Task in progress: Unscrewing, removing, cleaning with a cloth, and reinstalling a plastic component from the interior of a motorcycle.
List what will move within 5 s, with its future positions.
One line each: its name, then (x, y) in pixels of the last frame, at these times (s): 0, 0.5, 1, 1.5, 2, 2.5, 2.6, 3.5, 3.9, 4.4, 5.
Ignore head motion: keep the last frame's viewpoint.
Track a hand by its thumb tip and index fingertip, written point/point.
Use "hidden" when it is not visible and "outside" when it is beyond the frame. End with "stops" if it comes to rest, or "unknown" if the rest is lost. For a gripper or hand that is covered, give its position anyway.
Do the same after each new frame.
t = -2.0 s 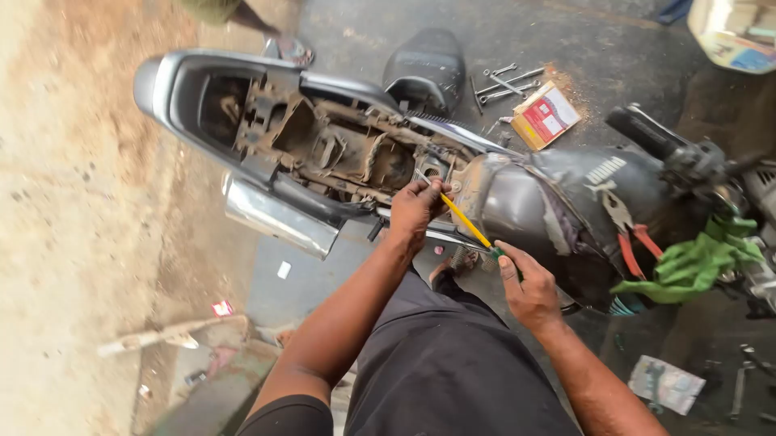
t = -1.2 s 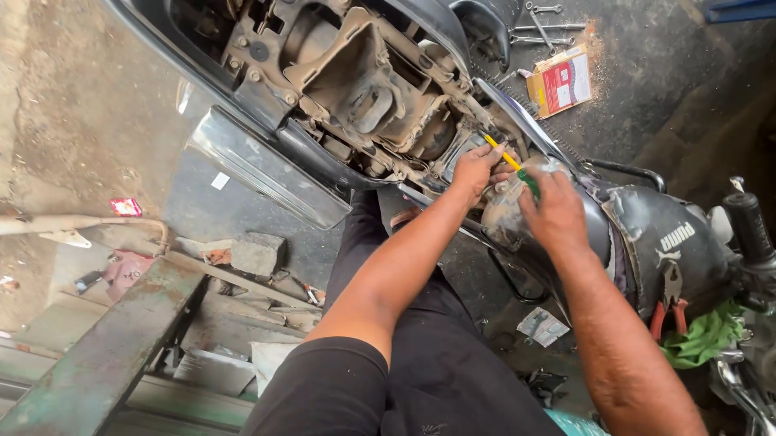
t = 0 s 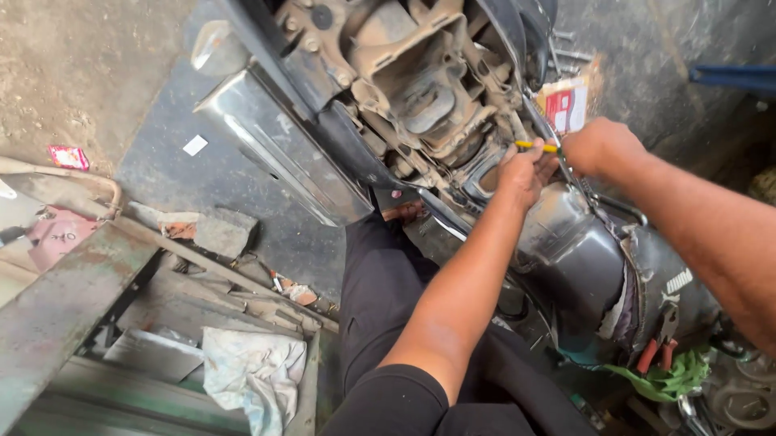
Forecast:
yellow screwdriver with green handle: (548, 148) (553, 161) (564, 151) (551, 154) (555, 151) (560, 151) (556, 154) (555, 158) (549, 154) (555, 158) (539, 152)
left hand: (539, 142)/(535, 139) (552, 148)/(538, 135) (558, 140)/(529, 140) (549, 146)/(526, 138) (555, 149)/(543, 134) (555, 143)/(538, 134) (554, 142)/(542, 136) (551, 149)/(517, 144) (546, 144)/(527, 136) (546, 144)/(530, 134) (534, 146)/(520, 136)
right hand: (562, 166)/(581, 160) (560, 154)/(580, 173) (573, 134)/(598, 148) (555, 152)/(582, 160) (557, 160)/(583, 154) (558, 164)/(585, 153) (573, 168)/(583, 160) (566, 149)/(587, 152) (575, 171)/(560, 153) (561, 171)/(580, 152) (563, 173)/(551, 149)

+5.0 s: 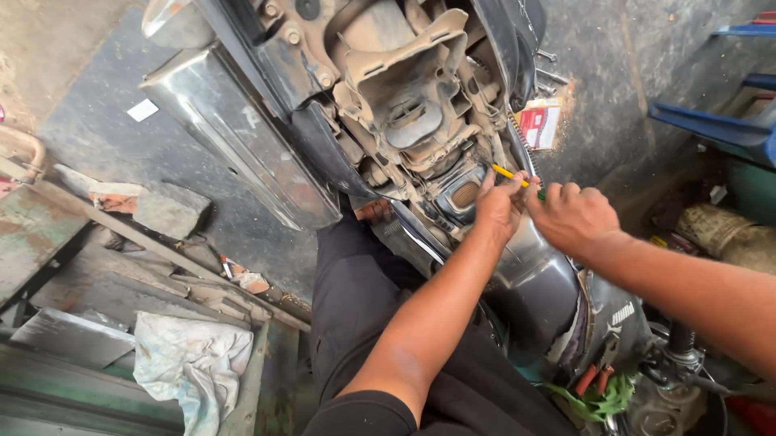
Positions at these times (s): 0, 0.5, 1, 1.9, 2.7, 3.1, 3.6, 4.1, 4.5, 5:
yellow screwdriver with green handle: (525, 184) (518, 182) (508, 288) (499, 275) (501, 275) (503, 271) (498, 266) (500, 256) (497, 266) (500, 267)
left hand: (520, 176)/(506, 161) (513, 170)/(501, 157) (502, 270)/(481, 242) (485, 254)/(491, 261) (495, 253)/(495, 258) (498, 256)/(498, 252) (502, 251)/(498, 247) (505, 252)/(502, 243) (462, 228)/(422, 220) (452, 207)/(391, 187)
right hand: (547, 211)/(539, 185) (532, 197)/(540, 197) (526, 331)/(533, 307) (520, 319)/(512, 293) (520, 315)/(531, 297) (526, 319)/(521, 292) (515, 300)/(521, 282) (515, 258)/(525, 266) (512, 288)/(517, 279) (513, 288)/(517, 284)

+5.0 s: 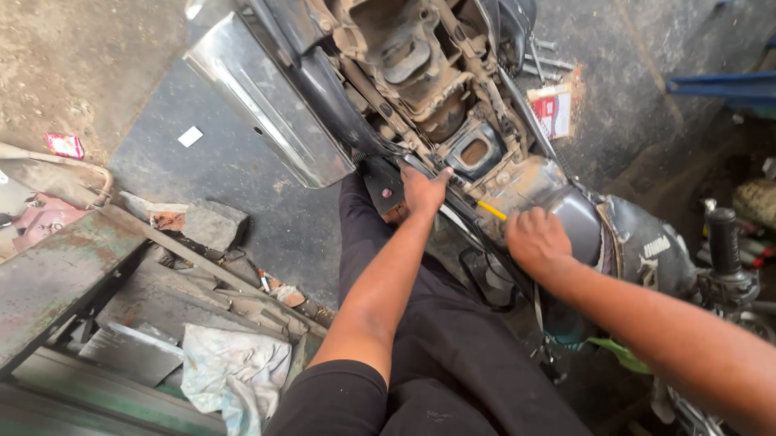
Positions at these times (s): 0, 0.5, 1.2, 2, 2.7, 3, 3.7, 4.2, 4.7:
yellow screwdriver with green handle: (500, 216) (493, 216) (491, 213) (495, 215) (496, 228) (530, 181) (489, 190) (485, 195) (479, 188)
left hand: (451, 172)/(395, 163) (449, 171)/(393, 163) (455, 199)/(447, 194) (492, 213)/(497, 216) (485, 221)/(493, 228) (494, 206)/(497, 201) (405, 186)/(406, 185) (466, 191)/(469, 196) (470, 173)/(470, 188)
right hand: (515, 233)/(519, 231) (511, 238)/(506, 224) (509, 230)/(511, 218) (500, 228)/(502, 218) (506, 240)/(503, 231) (546, 208)/(545, 193) (503, 212)/(502, 195) (502, 213)/(503, 199) (505, 220)/(504, 195)

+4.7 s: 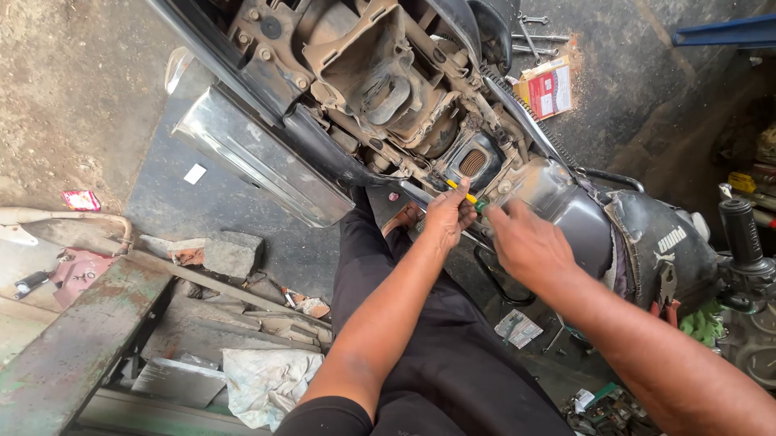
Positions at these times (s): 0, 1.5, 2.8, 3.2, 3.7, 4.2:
yellow screwdriver with green handle: (470, 199) (469, 200) (568, 227) (568, 218) (567, 210) (566, 210)
left hand: (463, 182)/(466, 195) (469, 193)/(476, 194) (536, 209)/(545, 213) (539, 200)/(545, 212) stops
right hand: (495, 233)/(491, 207) (482, 214)/(488, 209) (601, 267)/(615, 245) (604, 244)/(612, 225) (601, 229)/(609, 212) (601, 232)/(606, 212)

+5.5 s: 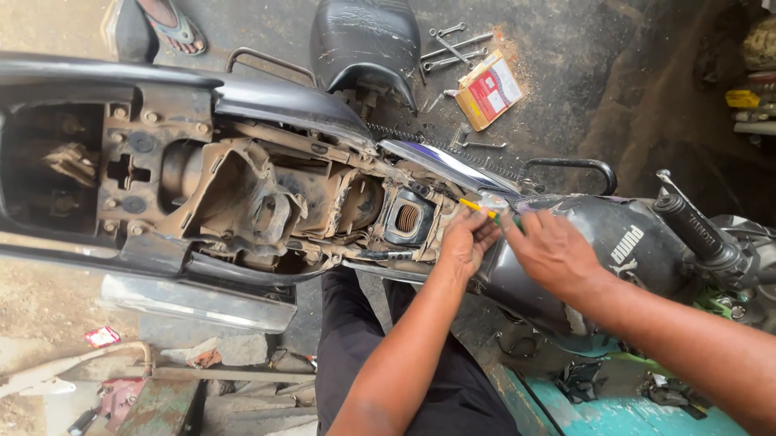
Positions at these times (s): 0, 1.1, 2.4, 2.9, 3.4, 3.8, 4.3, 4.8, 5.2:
yellow screwdriver with green handle: (489, 213) (476, 209) (469, 214) (519, 270) (665, 340) (651, 320) stops
green cloth: (643, 361) (643, 361) (643, 361) (643, 361) (643, 361) (693, 332) outside outside outside
gray oval plastic intake duct: (272, 216) (272, 216) (272, 216) (272, 216) (272, 216) (272, 216) (272, 216) (272, 216) (252, 193)
left hand: (483, 210)/(487, 201) (484, 204)/(486, 199) (474, 222)/(469, 197) (509, 247)/(515, 249) (611, 362)/(594, 341) (604, 360)/(642, 325) (733, 415)/(736, 374) (527, 425)/(523, 366) (239, 202)/(231, 195)
right hand: (507, 240)/(509, 215) (498, 221)/(506, 213) (486, 234)/(495, 227) (533, 304)/(539, 286) (648, 364)/(667, 354) (657, 333)/(667, 326) outside (690, 418)/(678, 386) outside/(503, 411)

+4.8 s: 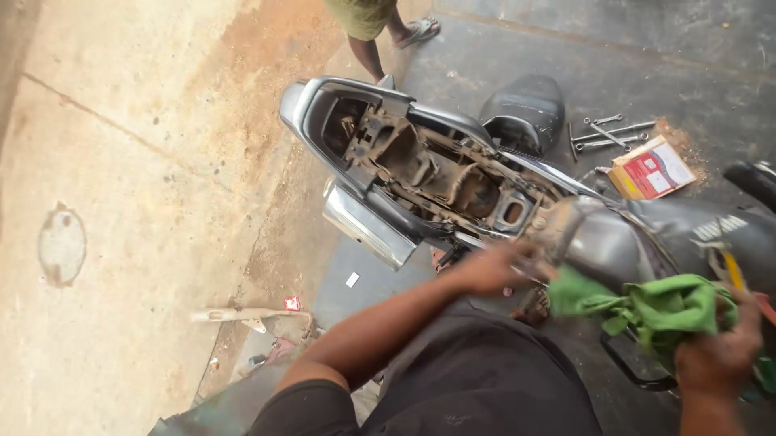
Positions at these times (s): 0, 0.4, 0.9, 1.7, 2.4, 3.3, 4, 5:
green cloth: (643, 309) (483, 209) (478, 272) (554, 425) (430, 183) (452, 171) (555, 343) (499, 365)
left hand: (535, 266)/(548, 246) (414, 155)/(411, 153) (425, 174)/(411, 154) (430, 162)/(419, 150) (432, 166)/(425, 155) (432, 158)/(455, 156) (546, 277)/(587, 243) (422, 289)/(447, 221)
right hand: (693, 299)/(700, 295) (501, 221)/(508, 212) (500, 279)/(508, 273) outside/(588, 434) (423, 149)/(437, 142) (420, 205)/(441, 162) (528, 418)/(589, 392) (505, 433)/(525, 407)

